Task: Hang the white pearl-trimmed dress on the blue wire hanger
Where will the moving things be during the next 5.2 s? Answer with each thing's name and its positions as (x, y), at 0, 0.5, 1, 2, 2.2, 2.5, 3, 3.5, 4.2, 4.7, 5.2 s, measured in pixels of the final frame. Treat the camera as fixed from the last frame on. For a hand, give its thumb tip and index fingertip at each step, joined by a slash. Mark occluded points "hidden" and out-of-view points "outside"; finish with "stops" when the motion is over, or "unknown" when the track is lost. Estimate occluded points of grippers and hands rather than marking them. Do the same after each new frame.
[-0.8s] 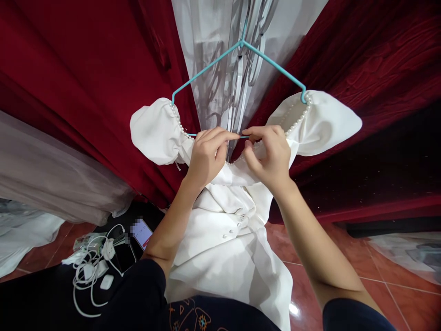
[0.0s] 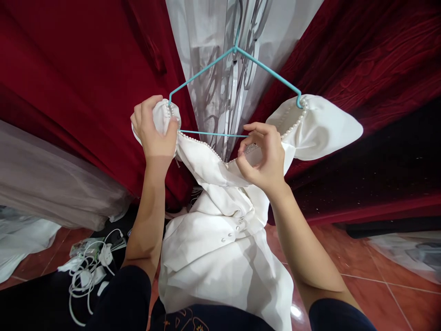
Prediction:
white pearl-trimmed dress: (229, 213) (226, 214) (227, 215) (227, 214) (225, 216) (225, 216) (223, 219) (220, 221) (225, 219) stops
left hand: (174, 116)/(163, 101) (136, 107)/(138, 115) (156, 133)/(151, 141) (188, 144)/(205, 139) (193, 143)/(210, 137) (193, 144)/(211, 139) (201, 146)/(220, 138) (155, 145)/(146, 143) (211, 115)/(219, 103) (222, 138)/(237, 144) (220, 140)/(236, 145)
right hand: (241, 156)/(243, 132) (247, 156)/(242, 135) (234, 149)/(226, 142) (332, 101)/(319, 96) (363, 107)/(358, 107) (370, 140)/(368, 136) (271, 137)/(261, 129) (256, 137)/(249, 140) (255, 139)/(248, 140) unknown

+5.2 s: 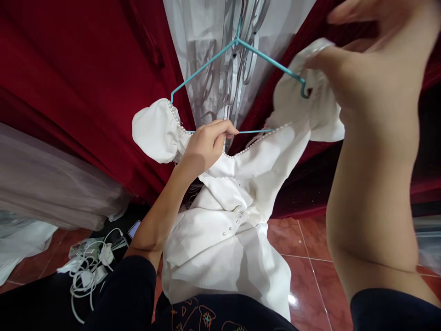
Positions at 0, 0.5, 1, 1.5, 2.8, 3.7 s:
left hand: (221, 135)/(237, 140) (216, 136)/(231, 137) (162, 102)/(162, 96) (170, 143)/(173, 143) (201, 134)/(210, 135) (158, 141)/(156, 141)
right hand: (320, 46)/(325, 21) (239, 145)/(234, 133) (243, 143)/(233, 134) (241, 141)/(227, 134) (349, 107)/(342, 113) (259, 132)/(252, 131)

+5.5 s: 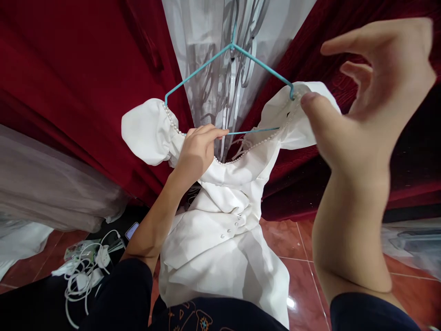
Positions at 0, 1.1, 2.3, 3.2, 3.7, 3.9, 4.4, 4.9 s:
left hand: (209, 140)/(230, 137) (134, 122)/(141, 122) (196, 142)/(213, 137) (155, 149)/(150, 152) (187, 98)/(170, 91) (192, 116)/(195, 111) (215, 137)/(226, 139) (213, 141)/(228, 139)
right hand: (302, 93)/(312, 58) (239, 145)/(227, 134) (343, 116)/(329, 113) (256, 137)/(249, 133) (255, 140)/(248, 135) (255, 140)/(248, 134) (315, 142)/(320, 144) (320, 62)/(334, 73)

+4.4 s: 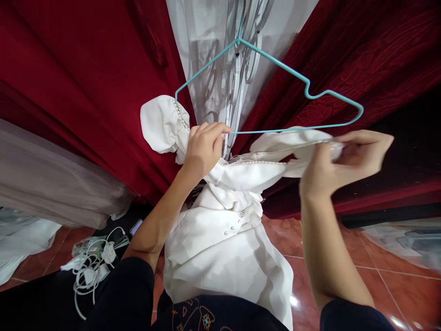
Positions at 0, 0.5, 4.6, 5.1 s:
right hand: (321, 139)/(325, 140) (327, 56)/(341, 67) (239, 140)/(232, 133) (237, 139)/(230, 132)

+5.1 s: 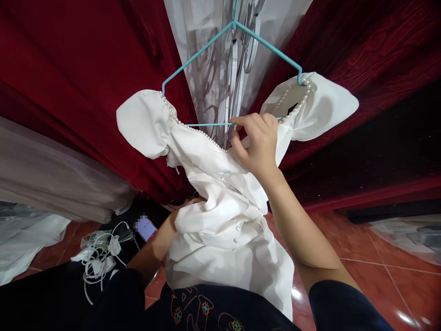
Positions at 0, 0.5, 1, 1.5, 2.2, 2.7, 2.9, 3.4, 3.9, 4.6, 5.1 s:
white pearl-trimmed dress: (227, 208) (224, 207) (223, 207) (222, 205) (220, 212) (221, 219) (222, 219) (225, 221) (229, 222) (228, 218) (225, 212)

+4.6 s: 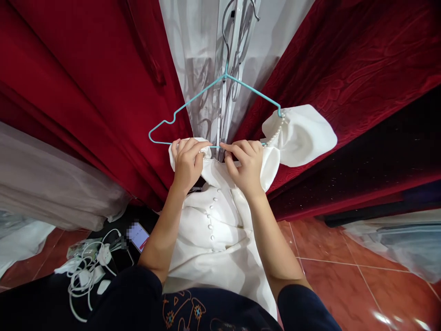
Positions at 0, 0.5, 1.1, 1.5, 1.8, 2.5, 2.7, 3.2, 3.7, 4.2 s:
white pearl-trimmed dress: (219, 221) (216, 216) (212, 215) (212, 212) (212, 215) (212, 217) (212, 215) stops
left hand: (198, 152)/(212, 147) (197, 154)/(211, 149) (192, 148)/(204, 143) (187, 146)/(201, 142) (194, 147)/(208, 143) (125, 135)/(119, 127) (136, 116)/(131, 102) (138, 118)/(143, 110) (207, 128)/(213, 124) (216, 148)/(227, 140)
right hand: (227, 153)/(220, 147) (227, 154)/(219, 149) (267, 123)/(273, 110) (316, 118)/(297, 128) (261, 162)/(257, 150) (243, 145)/(235, 144) (241, 146)/(235, 144) (240, 147)/(233, 144) (240, 147)/(234, 144) (302, 148)/(306, 152)

